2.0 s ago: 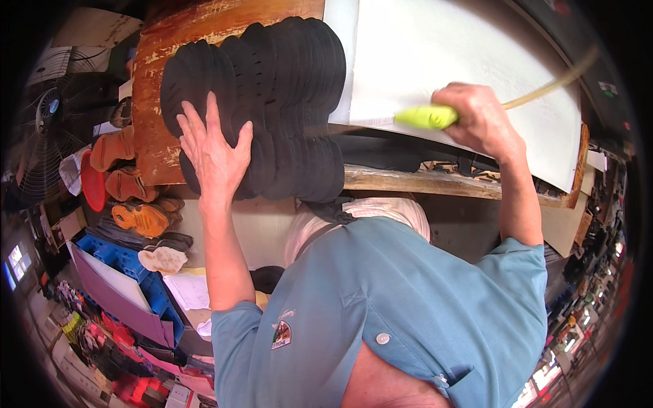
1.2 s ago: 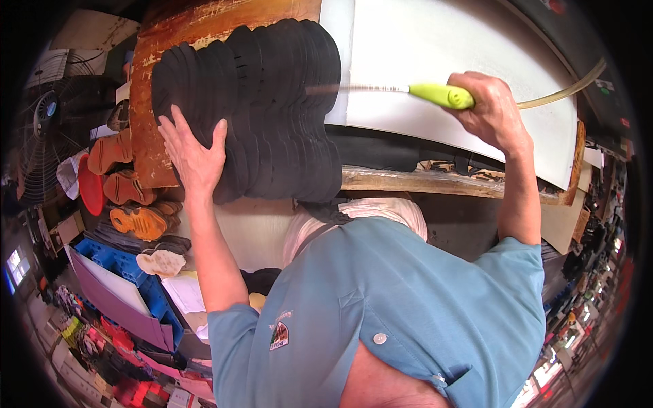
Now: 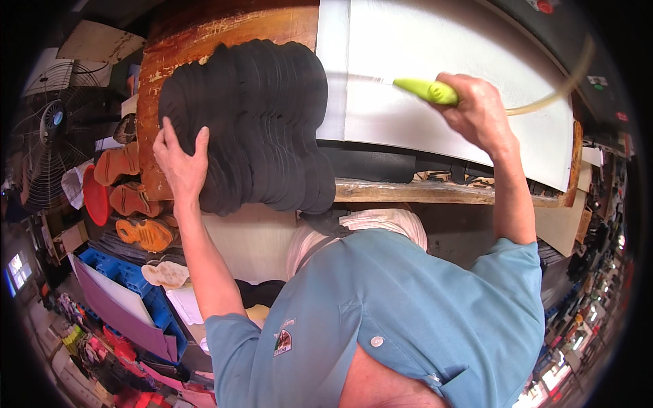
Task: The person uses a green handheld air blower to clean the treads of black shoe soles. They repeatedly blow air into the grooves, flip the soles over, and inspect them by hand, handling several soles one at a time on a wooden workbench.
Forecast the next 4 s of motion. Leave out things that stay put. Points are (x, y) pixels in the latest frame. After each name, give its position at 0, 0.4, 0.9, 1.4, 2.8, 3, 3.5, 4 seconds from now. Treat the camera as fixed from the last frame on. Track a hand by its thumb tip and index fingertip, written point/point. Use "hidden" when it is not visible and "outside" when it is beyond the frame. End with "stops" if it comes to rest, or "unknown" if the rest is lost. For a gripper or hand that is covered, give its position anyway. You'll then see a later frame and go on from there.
green air blower gun: (428, 91) (435, 140) (374, 130) (330, 82) (263, 114) (292, 95) (374, 76) (340, 97)
left hand: (205, 130)/(167, 118) (188, 129)/(168, 118) (182, 125)/(165, 112) (169, 120)/(160, 105) (157, 149)/(145, 130) (159, 147)/(144, 129) (170, 143)/(152, 125) unknown
right hand: (430, 104)/(442, 96) (440, 146)/(449, 137) (388, 131)/(390, 119) (340, 90)/(345, 78) (283, 111)/(285, 99) (305, 97)/(310, 85) (385, 92)/(388, 83) (353, 98)/(355, 88)

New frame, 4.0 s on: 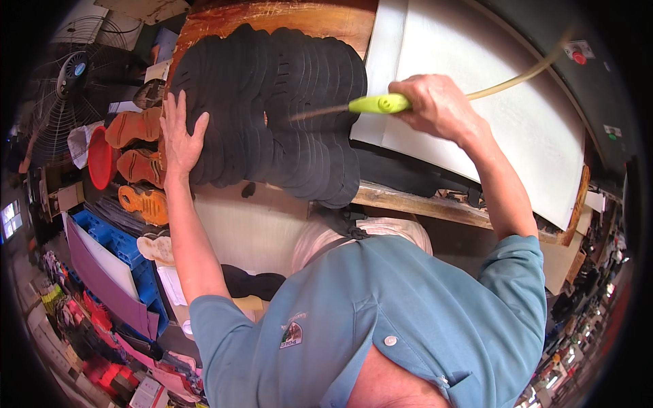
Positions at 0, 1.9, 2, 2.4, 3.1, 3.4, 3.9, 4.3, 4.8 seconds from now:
green air blower gun: (381, 104) (451, 167) (450, 170) (407, 88) (408, 122) (323, 78) (372, 98) (377, 69) (316, 66)
right hand: (393, 108)/(397, 99) (460, 174)/(465, 162) (459, 173)/(465, 161) (413, 106)/(423, 99) (413, 127)/(421, 115) (342, 90)/(347, 79) (376, 105)/(385, 93) (375, 78)/(388, 70) (323, 84)/(330, 71)

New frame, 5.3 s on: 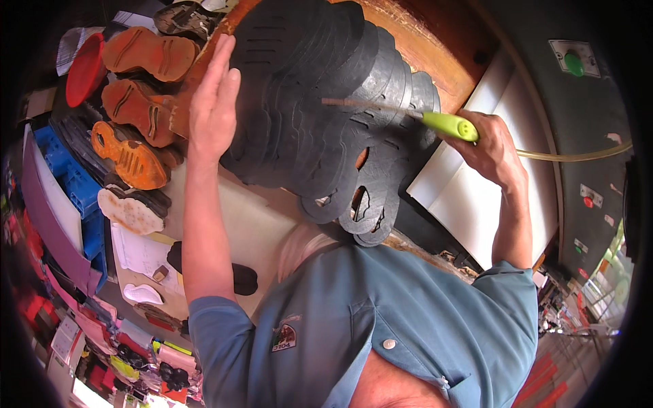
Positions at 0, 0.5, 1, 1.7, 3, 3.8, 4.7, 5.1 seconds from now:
green air blower gun: (451, 125) (455, 135) (440, 144) (474, 135) hidden hidden outside outside
stack of black shoe soles: (321, 117) (330, 117) (331, 115) (325, 112) (332, 121) (336, 141) (353, 129) (346, 131)
left hand: (232, 70)/(229, 39) (243, 74)/(239, 42) (245, 78)/(244, 43) (248, 76)/(219, 46) (280, 86)/(236, 58) (277, 85)/(294, 79) (340, 159)/(328, 50) (342, 153)/(324, 63)
right hand: (443, 139)/(452, 128) (449, 148)/(457, 139) (439, 154)/(446, 143) (459, 131)/(469, 123) (366, 148)/(362, 149) (337, 185)/(333, 131) (325, 204)/(326, 141) (354, 182)/(352, 144)

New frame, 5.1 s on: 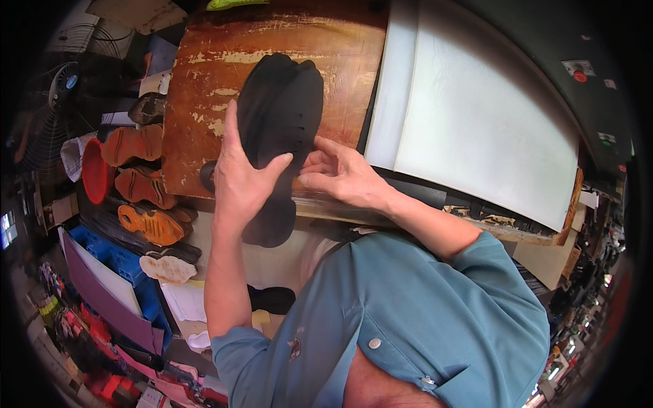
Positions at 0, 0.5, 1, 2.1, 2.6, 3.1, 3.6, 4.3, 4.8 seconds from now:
green air blower gun: (233, 3) (233, 3) (234, 21) (381, 114) (403, 51) (216, 9) stops
stack of black shoe soles: (278, 138) (211, 139) (164, 161) (192, 158) (260, 145) (266, 110) (310, 187) (335, 138) (353, 129)
left hand: (284, 156)/(230, 99) (222, 192)/(164, 145) (194, 196)/(140, 174) (213, 175)/(142, 159) (241, 177)/(206, 130) (276, 189)/(213, 152) (298, 230)/(247, 174) (298, 174)/(334, 162) (327, 195)/(271, 146)
right hand: (301, 175)/(300, 145) (250, 26)/outside (263, 27)/(257, 13) (385, 131)/(388, 114) (414, 75)/(415, 41) (313, 205)/(281, 112) (343, 173)/(312, 157) (368, 173)/(351, 163) (358, 215)/(363, 152)

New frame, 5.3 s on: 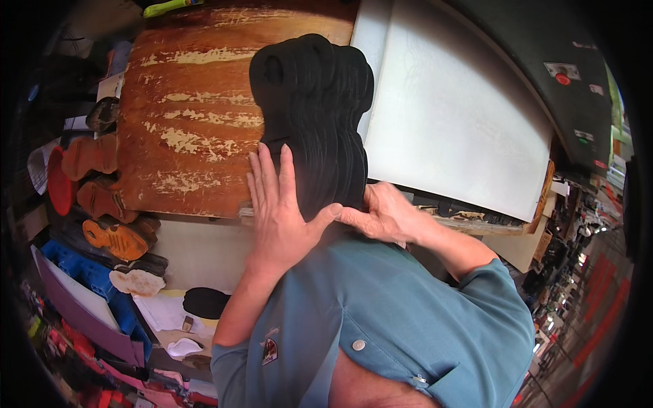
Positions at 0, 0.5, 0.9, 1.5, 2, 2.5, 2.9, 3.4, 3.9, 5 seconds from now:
green air blower gun: (165, 7) (166, 8) (154, 55) (439, 199) (448, 173) (447, 185) (453, 172) (450, 155) (452, 194) (461, 133)
stack of black shoe soles: (314, 128) (309, 136) (303, 152) (316, 144) (302, 134) (294, 136) (293, 134) (278, 128) (276, 133) (266, 124)
left hand: (328, 201)/(279, 147) (314, 191)/(270, 145) (163, 182)/(194, 124) (285, 162)/(267, 121) (264, 149)/(251, 115) (260, 143)/(244, 110) (291, 150)/(253, 108) (272, 144)/(232, 104) (278, 152)/(240, 107) (231, 138)/(188, 109)
right hand: (339, 217)/(354, 207) (207, 13)/outside (239, 64)/(253, 52) (431, 189)/(424, 172) (452, 173)/(452, 172) (447, 166)/(455, 167) (454, 160)/(460, 161) (451, 155)/(456, 154) (454, 181)/(459, 180) (459, 131)/(463, 130)

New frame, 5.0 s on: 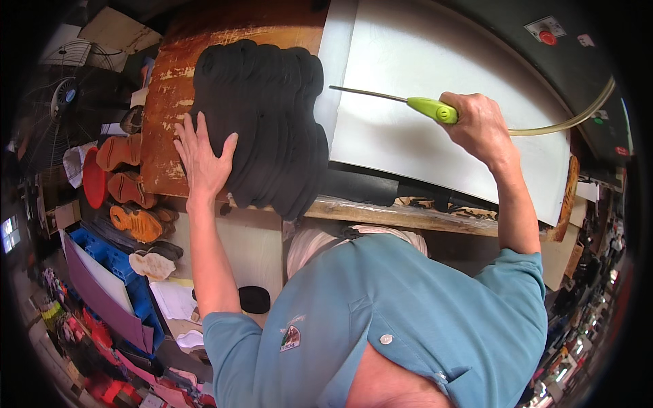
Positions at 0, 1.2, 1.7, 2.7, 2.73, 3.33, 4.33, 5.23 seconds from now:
green air blower gun: (434, 109) (325, 102) (405, 169) (370, 156) (358, 152) (317, 59) (317, 172) (399, 133)
left hand: (232, 137)/(197, 113) (187, 135)/(182, 113) (199, 131)/(190, 112) (193, 133)/(189, 111) stops
right hand: (443, 113)/(447, 112) (341, 112)/(342, 107) (420, 162)/(419, 158) (382, 152)/(384, 146) (370, 153)/(369, 146) (316, 71)/(328, 62) (333, 167)/(325, 161) (407, 135)/(401, 130)

